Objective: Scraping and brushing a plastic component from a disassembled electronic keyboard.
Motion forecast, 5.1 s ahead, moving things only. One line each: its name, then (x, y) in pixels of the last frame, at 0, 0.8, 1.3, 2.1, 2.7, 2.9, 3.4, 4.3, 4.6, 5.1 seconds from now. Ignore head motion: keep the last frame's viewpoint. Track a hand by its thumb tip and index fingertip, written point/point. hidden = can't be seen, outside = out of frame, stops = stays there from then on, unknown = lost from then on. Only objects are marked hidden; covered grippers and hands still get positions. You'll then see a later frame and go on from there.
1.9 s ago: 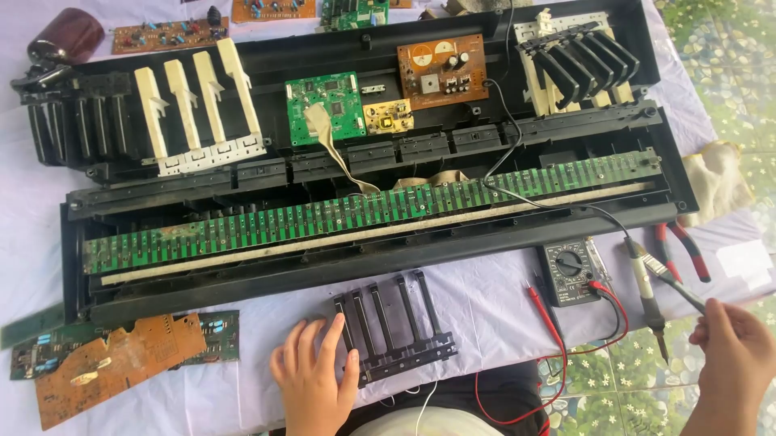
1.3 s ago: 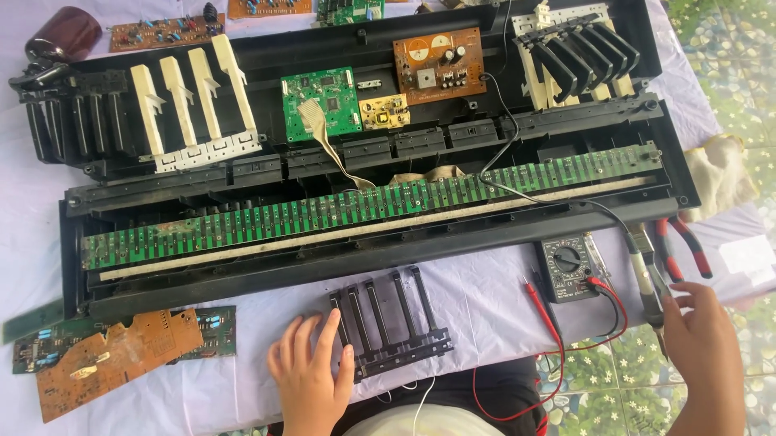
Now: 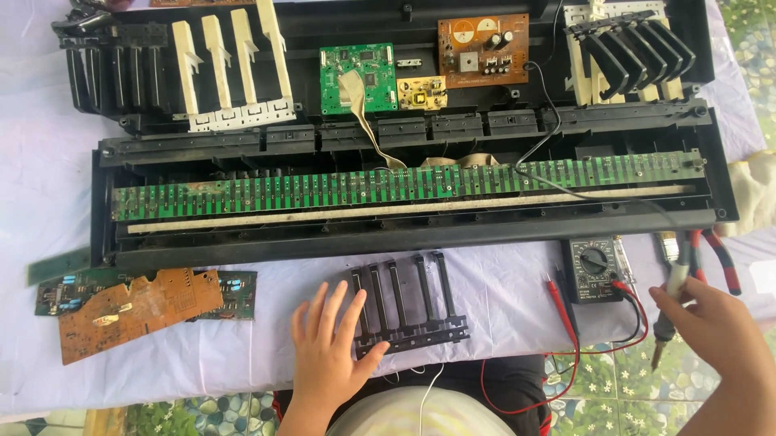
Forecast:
black plastic key assembly: (407, 309) (407, 296) (382, 325) (373, 311) (368, 312) (368, 310) (367, 313) (367, 314) (367, 315) (413, 328)
corded soldering iron: (669, 303) (611, 278) (715, 289) (691, 323) (666, 250) (652, 250) (653, 268) (633, 263) stops
clear screwdriver with yellow cap: (623, 260) (623, 260) (623, 260) (623, 260) (623, 260) (623, 260) (623, 260) (623, 260) (657, 276) (530, 326)
left hand: (386, 341)/(362, 294) (387, 343)/(364, 299) (362, 362)/(344, 355) (319, 294)/(329, 282) (317, 297)/(325, 281) (315, 296)/(324, 280) (315, 297)/(324, 281) (313, 299)/(321, 283) (314, 299)/(323, 286) (360, 305)/(359, 299)
right hand: (659, 296)/(673, 313) (645, 295)/(679, 266) (703, 279)/(706, 268) (664, 265)/(666, 258) (670, 259)/(676, 248) (646, 256)/(659, 238) (643, 268)/(676, 255) (626, 276)/(637, 275) (643, 292)/(654, 284) (536, 345)/(524, 322)

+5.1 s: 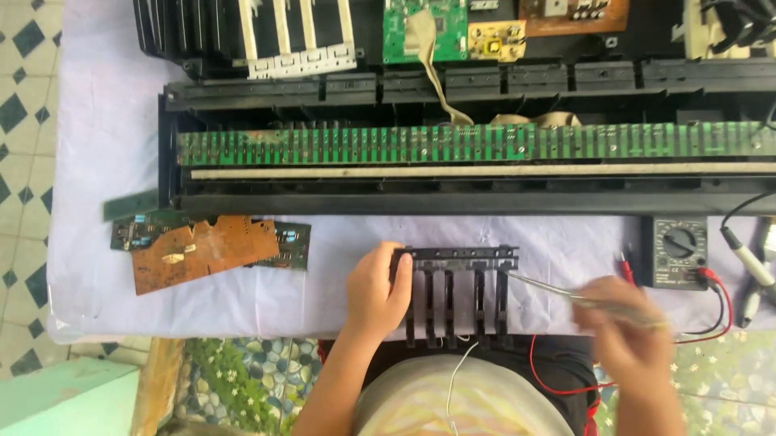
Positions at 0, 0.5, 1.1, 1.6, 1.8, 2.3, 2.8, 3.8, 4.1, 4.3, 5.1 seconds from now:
black plastic key assembly: (461, 288) (460, 273) (467, 260) (467, 262) (467, 262) (468, 264) (467, 273) (463, 274) (463, 276) stops
clear screwdriver with yellow cap: (594, 303) (467, 288) (451, 279) (439, 281) (437, 281) (439, 281) (454, 297) (447, 297) (450, 305) (443, 307) (443, 311)
left hand: (406, 259)/(405, 252) (402, 255)/(400, 263) (416, 269)/(407, 282) (419, 269)/(407, 287) (420, 268)/(407, 288) (420, 269)/(409, 286) (419, 271)/(406, 288) (418, 278)/(406, 298) stops
right hand: (594, 322)/(586, 296) (464, 299)/(459, 279) (448, 284)/(446, 268) (436, 283)/(432, 269) (434, 283)/(430, 270) (435, 287)/(433, 269) (450, 323)/(448, 292) (443, 295)/(437, 295) (450, 311)/(443, 299) (446, 316)/(438, 300) (443, 318)/(438, 303)

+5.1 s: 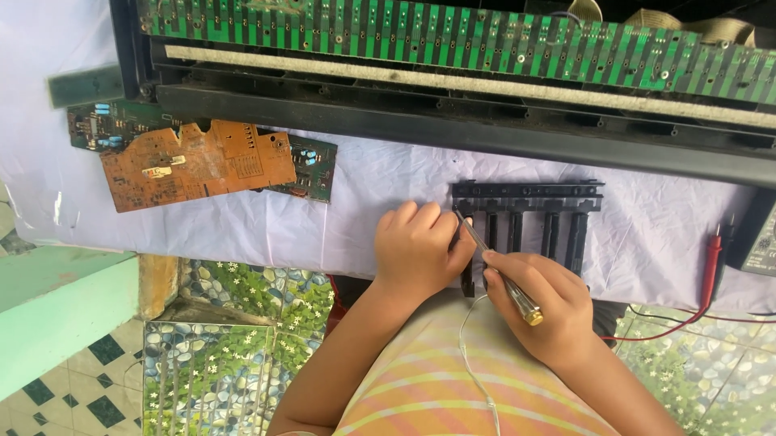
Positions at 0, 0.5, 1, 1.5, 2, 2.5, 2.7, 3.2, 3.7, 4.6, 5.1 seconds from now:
black plastic key assembly: (524, 228) (522, 226) (527, 229) (524, 228) (524, 228) (523, 228) (523, 228) (523, 227) (522, 218) (506, 253) (520, 212)
clear screwdriver with yellow cap: (501, 270) (499, 269) (497, 266) (500, 272) (495, 267) (495, 268) (495, 265) (505, 258) (493, 248) (513, 196) (498, 243)
right hand: (491, 271)/(491, 255) (489, 270)/(489, 254) (488, 269)/(487, 252) (491, 272)/(493, 255) (487, 269)/(486, 252) (484, 271)/(485, 254) (483, 268)/(486, 250) (494, 254)/(491, 246) (485, 243)/(485, 234) (494, 178)/(499, 189) (489, 243)/(482, 232)

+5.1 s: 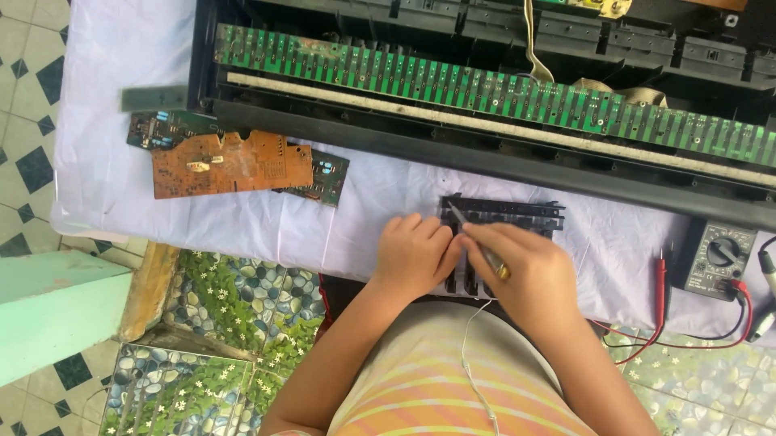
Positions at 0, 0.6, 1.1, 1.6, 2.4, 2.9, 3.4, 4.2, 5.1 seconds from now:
right hand: (472, 242)/(467, 232) (460, 245)/(456, 237) (467, 237)/(459, 230) (467, 240)/(464, 230) (472, 238)/(468, 230) (474, 227)/(471, 223) (482, 232)/(478, 227) (481, 236)/(475, 229) (490, 233)/(482, 237)

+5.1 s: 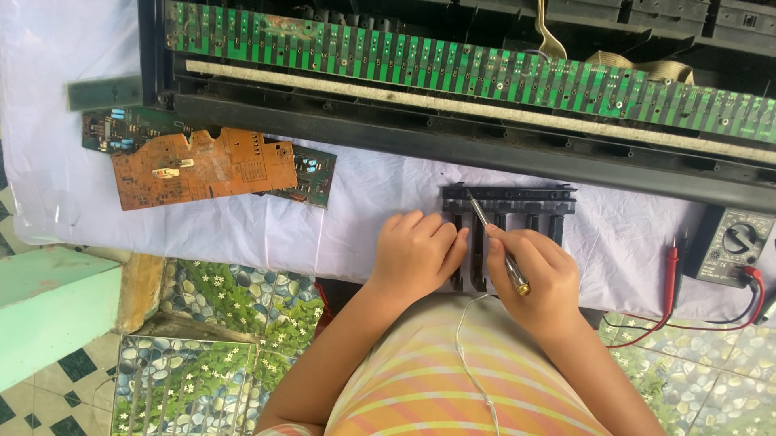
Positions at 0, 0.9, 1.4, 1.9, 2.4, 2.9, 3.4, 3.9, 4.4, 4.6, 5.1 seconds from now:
clear screwdriver with yellow cap: (498, 243) (508, 243) (513, 244) (538, 236) (571, 239) (585, 243) (582, 256) (593, 251) (608, 251) (585, 246) (574, 242)
right hand: (497, 235)/(488, 239) (504, 234)/(495, 235) (509, 236)/(497, 236) (538, 222)/(526, 228) (566, 231)/(564, 222) (578, 231)/(577, 226) (581, 233)/(577, 231) (586, 240)/(581, 237) (600, 240)/(594, 233) (580, 240)/(572, 227) (563, 240)/(560, 227)

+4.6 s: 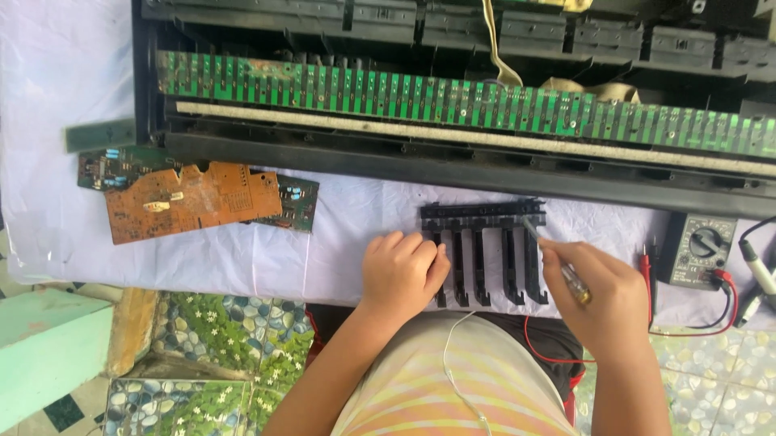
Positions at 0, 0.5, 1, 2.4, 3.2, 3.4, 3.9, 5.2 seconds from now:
clear screwdriver with yellow cap: (558, 263) (547, 260) (532, 258) (515, 247) (489, 245) (496, 244) (492, 241) (571, 255)
right hand: (553, 257)/(544, 246) (536, 258)/(533, 246) (520, 258)/(519, 246) (501, 243)/(495, 234) (476, 245)/(470, 236) (485, 242)/(479, 236) (480, 241)/(475, 230) (559, 239)/(551, 242)

